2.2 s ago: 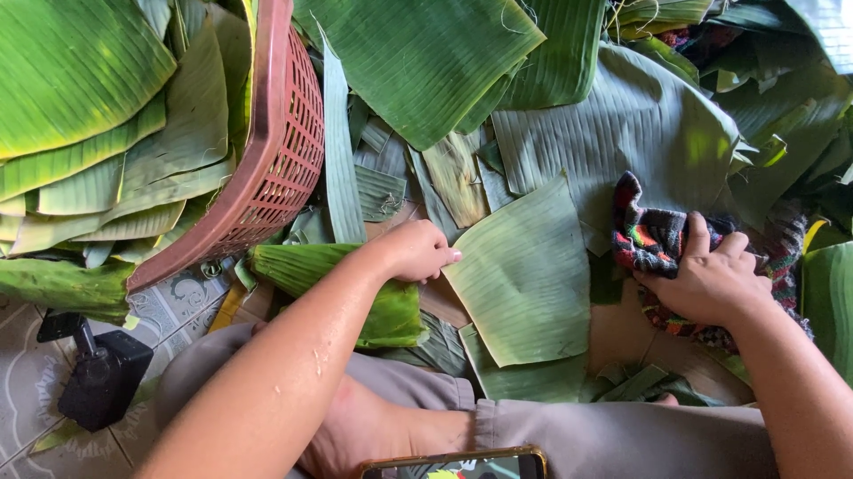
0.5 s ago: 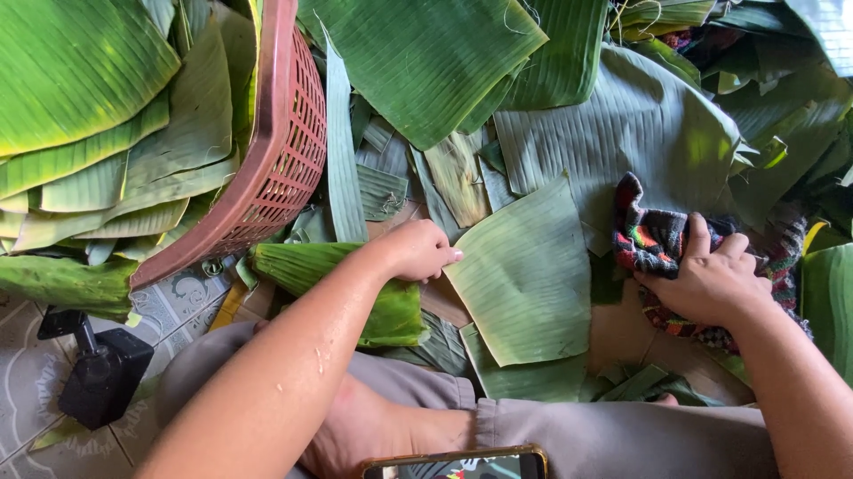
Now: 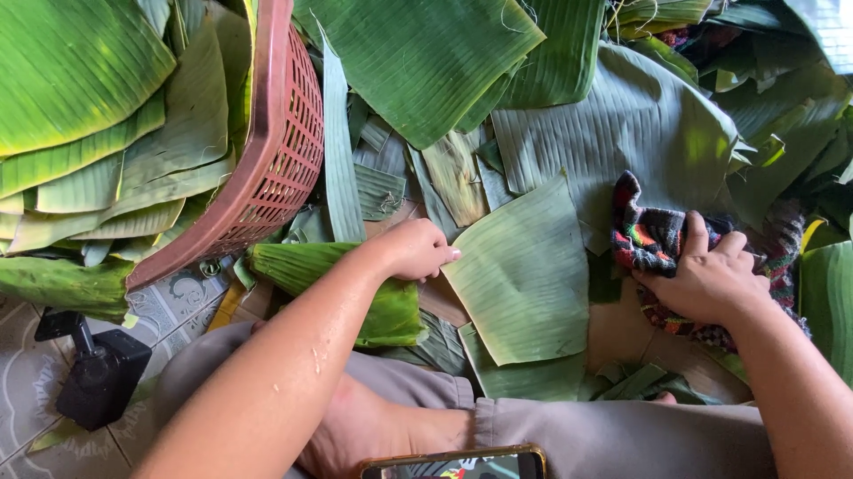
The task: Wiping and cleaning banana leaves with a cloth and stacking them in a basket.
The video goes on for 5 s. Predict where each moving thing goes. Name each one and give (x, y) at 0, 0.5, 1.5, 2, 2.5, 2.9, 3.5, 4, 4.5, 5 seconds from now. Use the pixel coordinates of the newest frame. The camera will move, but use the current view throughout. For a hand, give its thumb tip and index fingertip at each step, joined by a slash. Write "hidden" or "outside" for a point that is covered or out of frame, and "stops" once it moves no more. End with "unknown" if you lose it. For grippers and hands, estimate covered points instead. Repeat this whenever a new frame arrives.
dark multicolored patterned cloth: (674, 255) (673, 255) (675, 255) (676, 255) (675, 256) (675, 255) (676, 255) (676, 255) (768, 168) (542, 289)
small pale green banana leaf piece: (522, 274) (522, 274) (523, 273) (523, 273) (523, 273) (523, 273) (524, 273) (526, 272) (533, 241) (542, 235)
right hand: (637, 270)/(699, 213) (635, 270)/(699, 213) (638, 270)/(700, 212) (637, 268)/(700, 213) (637, 270)/(701, 213) (638, 269)/(701, 213) (639, 271)/(702, 212) (639, 270)/(702, 212) (752, 163)/(794, 127) (519, 336)/(536, 303)

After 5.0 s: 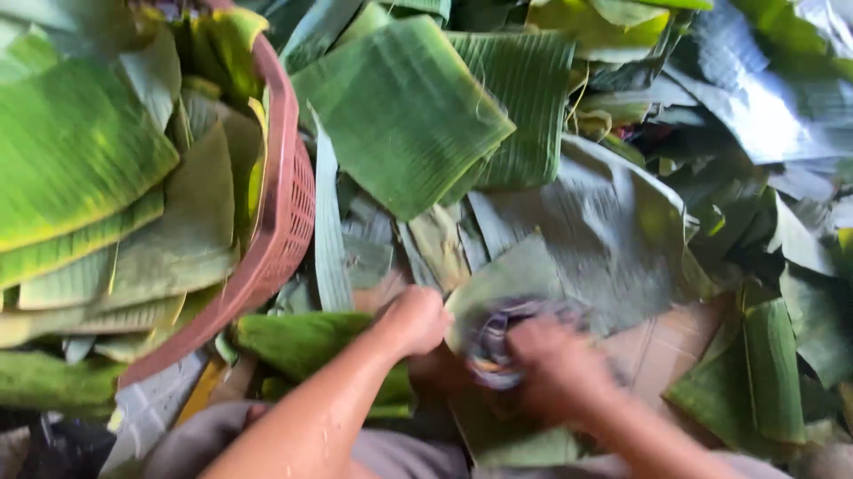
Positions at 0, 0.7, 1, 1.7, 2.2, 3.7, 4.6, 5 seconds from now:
dark multicolored patterned cloth: (522, 339) (574, 262) (546, 321) (710, 349) (711, 342) (716, 331) (712, 334) (708, 333)
small pale green banana leaf piece: (520, 293) (530, 323) (518, 292) (29, 236) stops
large gray-green banana leaf piece: (593, 226) (593, 226) (593, 226) (593, 226) (641, 259) (530, 306) (545, 327) (537, 337)
left hand: (445, 319)/(429, 323) (481, 357)/(471, 352) (473, 348)/(469, 351) (457, 321)/(461, 309) (546, 301)/(540, 299) (429, 303)/(415, 282) (465, 287)/(455, 283) (457, 307)/(436, 306)
right hand: (504, 387)/(518, 353) (540, 290)/(562, 265) (554, 351)/(559, 309) (674, 342)/(742, 339) (677, 335)/(727, 322) (680, 321)/(748, 319) stops

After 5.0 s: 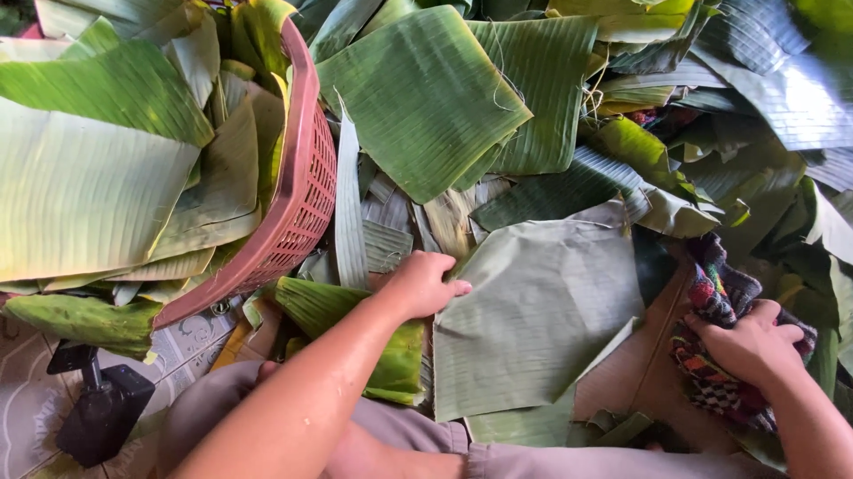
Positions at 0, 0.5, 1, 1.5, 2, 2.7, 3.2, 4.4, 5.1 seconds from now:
dark multicolored patterned cloth: (726, 333) (727, 334) (725, 335) (725, 333) (727, 331) (729, 330) (730, 327) (482, 361) (750, 355)
large gray-green banana leaf piece: (536, 314) (540, 312) (540, 313) (536, 312) (531, 303) (532, 312) (529, 305) (562, 264) (563, 237)
left hand: (464, 287)/(445, 286) (453, 282)/(442, 278) (453, 281)/(443, 277) (451, 274)/(443, 275) (480, 251)/(451, 279) (461, 288)/(443, 280) (467, 274)/(436, 289) (453, 308)/(441, 315) (417, 227)/(438, 213)
right hand: (693, 315)/(772, 318) (693, 314)/(773, 316) (693, 315)/(772, 314) (693, 314)/(772, 315) (695, 314)/(775, 313) (696, 314)/(777, 313) (696, 313)/(776, 312) (550, 365)/(529, 334) (722, 378)/(769, 348)

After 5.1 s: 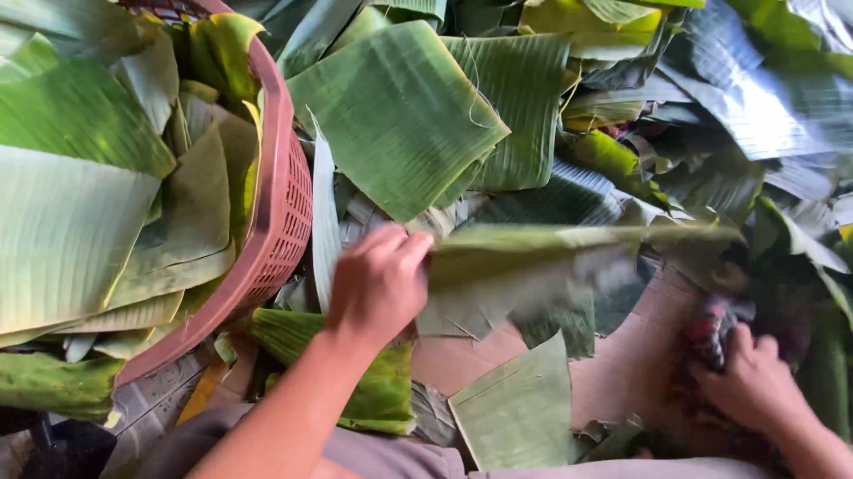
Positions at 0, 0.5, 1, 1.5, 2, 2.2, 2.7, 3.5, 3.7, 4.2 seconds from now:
dark multicolored patterned cloth: (720, 349) (551, 352) (599, 216) (683, 343) (687, 361) (680, 353) (681, 353) (679, 352) (689, 314) (542, 289)
large gray-green banana leaf piece: (560, 259) (540, 289) (533, 298) (574, 349) (31, 279) stops
square green banana leaf piece: (400, 118) (400, 118) (400, 118) (400, 118) (400, 118) (400, 118) (509, 174) (506, 335) (532, 324) (527, 343)
left hand: (406, 248)/(427, 234) (458, 370)/(454, 350) (465, 369)/(452, 363) (350, 346)/(355, 339) (249, 399)/(266, 390) (376, 232)/(351, 196) (431, 208)/(431, 214) (420, 351)/(384, 331) (441, 339)/(432, 358) (438, 359)/(434, 379)
right hand: (696, 372)/(737, 342) (602, 367)/(571, 341) (565, 232)/(587, 217) (670, 354)/(715, 335) (652, 360)/(710, 341) (646, 362)/(704, 341) (653, 355)/(709, 337) (660, 359)/(716, 334) (615, 333)/(637, 341) (545, 327)/(555, 311)

